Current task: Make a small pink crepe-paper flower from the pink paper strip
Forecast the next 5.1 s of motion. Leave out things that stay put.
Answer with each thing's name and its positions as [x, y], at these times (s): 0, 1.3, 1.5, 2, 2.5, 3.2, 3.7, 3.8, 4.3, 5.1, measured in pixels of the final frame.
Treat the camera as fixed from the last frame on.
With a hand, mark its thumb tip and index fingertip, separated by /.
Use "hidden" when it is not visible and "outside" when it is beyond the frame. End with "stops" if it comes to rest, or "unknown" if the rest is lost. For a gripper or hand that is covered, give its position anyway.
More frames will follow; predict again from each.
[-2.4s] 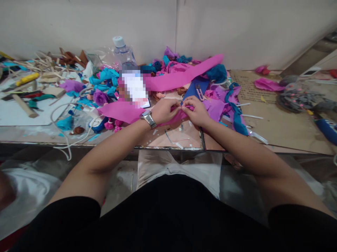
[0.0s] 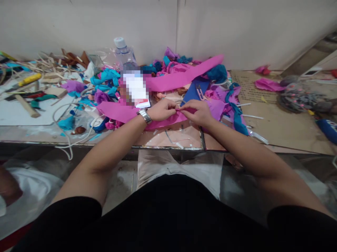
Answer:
left hand: [176, 112]/[177, 115] [181, 110]/[176, 113] [181, 109]/[176, 113] [180, 109]/[178, 112] [180, 110]/[178, 113] [180, 111]/[179, 112] [180, 111]/[178, 112] [180, 111]/[178, 112] [179, 112]/[179, 114] [170, 105]/[171, 106]
right hand: [180, 111]/[179, 112] [179, 111]/[179, 111] [180, 110]/[180, 110] [181, 110]/[181, 111] [182, 111]/[183, 112] [182, 110]/[183, 113] [182, 111]/[182, 112] [182, 111]/[182, 112] [183, 112]/[183, 114] [187, 108]/[186, 110]

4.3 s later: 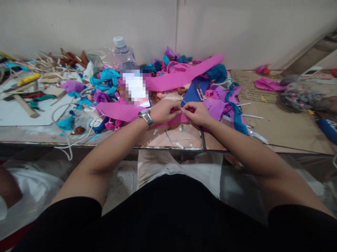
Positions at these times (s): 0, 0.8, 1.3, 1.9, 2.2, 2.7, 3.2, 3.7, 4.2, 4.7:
left hand: [179, 112]/[179, 114] [170, 105]/[171, 106] [174, 106]/[175, 107] [179, 110]/[178, 111] [177, 108]/[176, 109] [172, 107]/[177, 103] [179, 112]/[177, 115] [176, 112]/[178, 115] [169, 109]/[177, 109] [166, 106]/[173, 108]

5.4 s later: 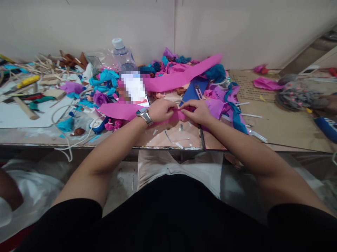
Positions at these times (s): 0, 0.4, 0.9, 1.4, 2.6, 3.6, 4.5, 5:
left hand: [171, 111]/[177, 111] [171, 111]/[174, 113] [173, 112]/[177, 113] [172, 111]/[175, 113] [180, 110]/[177, 114] stops

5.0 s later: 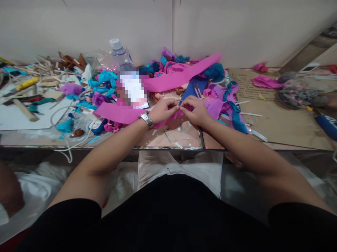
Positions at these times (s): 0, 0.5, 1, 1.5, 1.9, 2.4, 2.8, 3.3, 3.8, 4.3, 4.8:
pink crepe-paper strip: [167, 120] [170, 118] [171, 117] [171, 117] [172, 115] [171, 113] [172, 114] [170, 108] [171, 115] [171, 116] [172, 121]
left hand: [179, 107]/[176, 111] [180, 107]/[178, 109] [179, 108]/[179, 109] [178, 108]/[179, 109] [174, 107]/[176, 108] [168, 105]/[172, 104] [171, 111]/[175, 108] [163, 101]/[169, 100] [177, 109]/[179, 109] [176, 108]/[174, 111] [177, 110]/[178, 112]
right hand: [179, 108]/[181, 109] [179, 108]/[182, 109] [180, 108]/[181, 110] [180, 108]/[182, 110] [181, 106]/[184, 108] [187, 106]/[189, 107] [185, 109]/[187, 109] [187, 106]/[189, 107] [184, 110]/[185, 111] [184, 109]/[185, 110] [180, 110]/[180, 109]

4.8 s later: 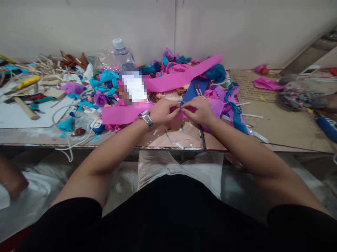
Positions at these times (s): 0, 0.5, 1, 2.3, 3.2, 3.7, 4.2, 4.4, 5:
pink crepe-paper strip: [173, 122] [170, 122] [170, 122] [172, 121] [173, 119] [173, 117] [174, 115] [174, 117] [170, 122]
left hand: [178, 110]/[179, 112] [176, 111]/[179, 114] [182, 107]/[176, 114] [181, 110]/[180, 113] [182, 111]/[181, 113] [180, 109]/[179, 111] [172, 107]/[176, 108] [173, 108]/[176, 109] [175, 112]/[178, 115]

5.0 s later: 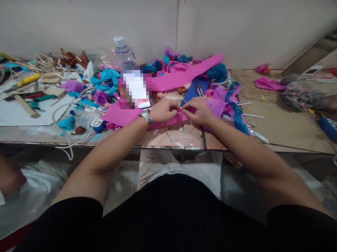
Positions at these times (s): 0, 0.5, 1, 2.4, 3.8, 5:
pink crepe-paper strip: [171, 121] [173, 122] [170, 121] [173, 122] [175, 120] [177, 118]

